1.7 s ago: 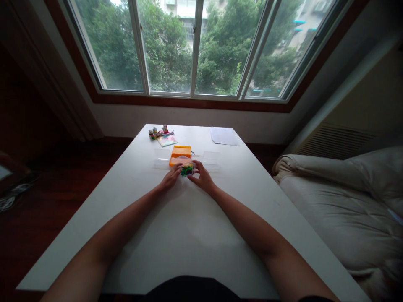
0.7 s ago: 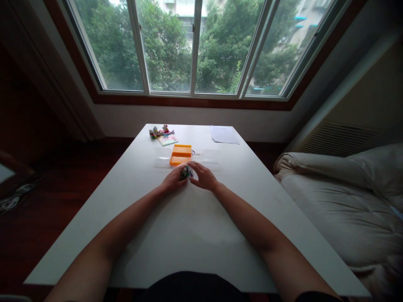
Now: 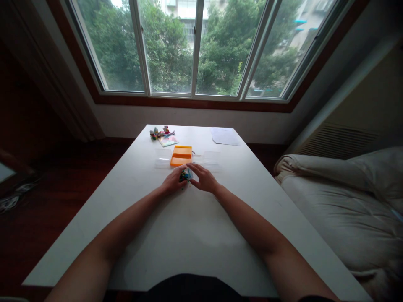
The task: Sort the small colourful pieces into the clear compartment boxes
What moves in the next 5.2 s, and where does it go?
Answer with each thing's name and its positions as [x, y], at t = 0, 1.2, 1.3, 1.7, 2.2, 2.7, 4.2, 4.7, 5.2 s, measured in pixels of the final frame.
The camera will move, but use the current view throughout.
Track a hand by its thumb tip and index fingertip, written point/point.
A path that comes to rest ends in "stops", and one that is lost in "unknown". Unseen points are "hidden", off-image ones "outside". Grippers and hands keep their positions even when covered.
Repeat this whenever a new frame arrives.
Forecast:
small clear plastic box: [187, 174] [186, 175] [186, 175] [187, 175] [187, 169] [198, 156] [233, 162] stops
left hand: [186, 182]/[188, 167] [187, 183]/[190, 171] [187, 183]/[191, 171] [188, 182]/[193, 173] [187, 182]/[190, 177] [191, 181]/[192, 170] [197, 182]/[200, 181] [192, 184]/[195, 172] [195, 185]/[198, 172]
right hand: [191, 180]/[187, 165] [187, 182]/[185, 166] [188, 182]/[185, 166] [189, 181]/[187, 165] [190, 178]/[192, 160] [198, 166]/[205, 152] [239, 161]/[242, 159] [232, 162]/[231, 160] [224, 165]/[222, 162]

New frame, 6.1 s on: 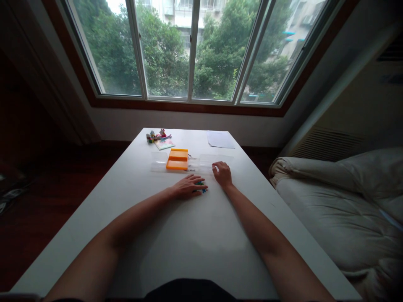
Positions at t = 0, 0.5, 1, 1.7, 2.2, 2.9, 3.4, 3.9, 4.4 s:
pile of small colourful pieces: [200, 186] [188, 184] [192, 185] stops
left hand: [201, 194]/[208, 188] [208, 188]/[208, 186] [170, 164]/[170, 163] [166, 169]/[168, 164] stops

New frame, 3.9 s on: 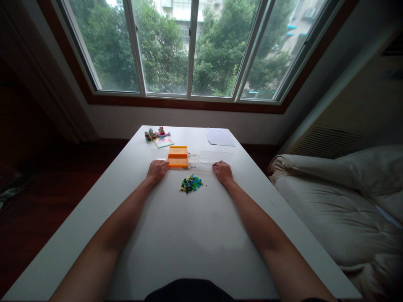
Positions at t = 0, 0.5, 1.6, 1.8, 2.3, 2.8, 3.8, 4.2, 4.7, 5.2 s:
left hand: [167, 168]/[170, 164] [166, 167]/[168, 163] [166, 168]/[168, 167] [167, 168]/[169, 167] [189, 179]/[190, 173] [212, 188]/[208, 177] [206, 179]/[208, 180] [205, 183]/[204, 176] [202, 179]/[202, 178] [199, 186]/[200, 180]
right hand: [214, 167]/[213, 167] [214, 167]/[213, 167] [215, 167]/[214, 167] [215, 168]/[214, 168] [216, 165]/[213, 163] [217, 165]/[214, 165] [216, 164]/[213, 165] [208, 167]/[205, 168] [207, 168]/[205, 168] [202, 171]/[200, 172]

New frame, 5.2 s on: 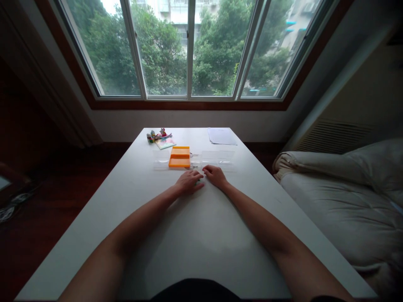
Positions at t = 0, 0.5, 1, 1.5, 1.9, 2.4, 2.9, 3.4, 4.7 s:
pile of small colourful pieces: hidden [194, 178] [188, 177] stops
left hand: [203, 186]/[203, 179] [197, 180]/[199, 177] [186, 170]/[187, 170] [181, 169]/[186, 171] [185, 182]/[190, 174] [186, 182]/[191, 176] [180, 175]/[183, 172] [174, 172]/[176, 171] [187, 185]/[187, 170]
right hand: [205, 170]/[203, 172] [203, 172]/[202, 174] [194, 180]/[194, 173] [198, 172]/[195, 174] [200, 175]/[196, 175] [200, 175]/[199, 175] [201, 175]/[199, 175] [200, 173]/[200, 174] [197, 188]/[196, 173]

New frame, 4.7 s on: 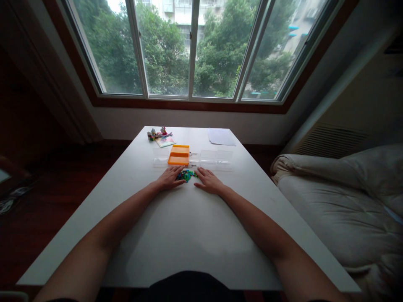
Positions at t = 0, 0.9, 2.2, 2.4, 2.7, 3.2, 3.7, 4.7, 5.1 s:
left hand: [184, 182]/[185, 168] [180, 182]/[176, 168] [179, 185]/[175, 171] [180, 183]/[176, 170] [179, 182]/[177, 169] [178, 181]/[178, 169] [179, 182]/[181, 171] [178, 184]/[177, 171] [179, 184]/[176, 170]

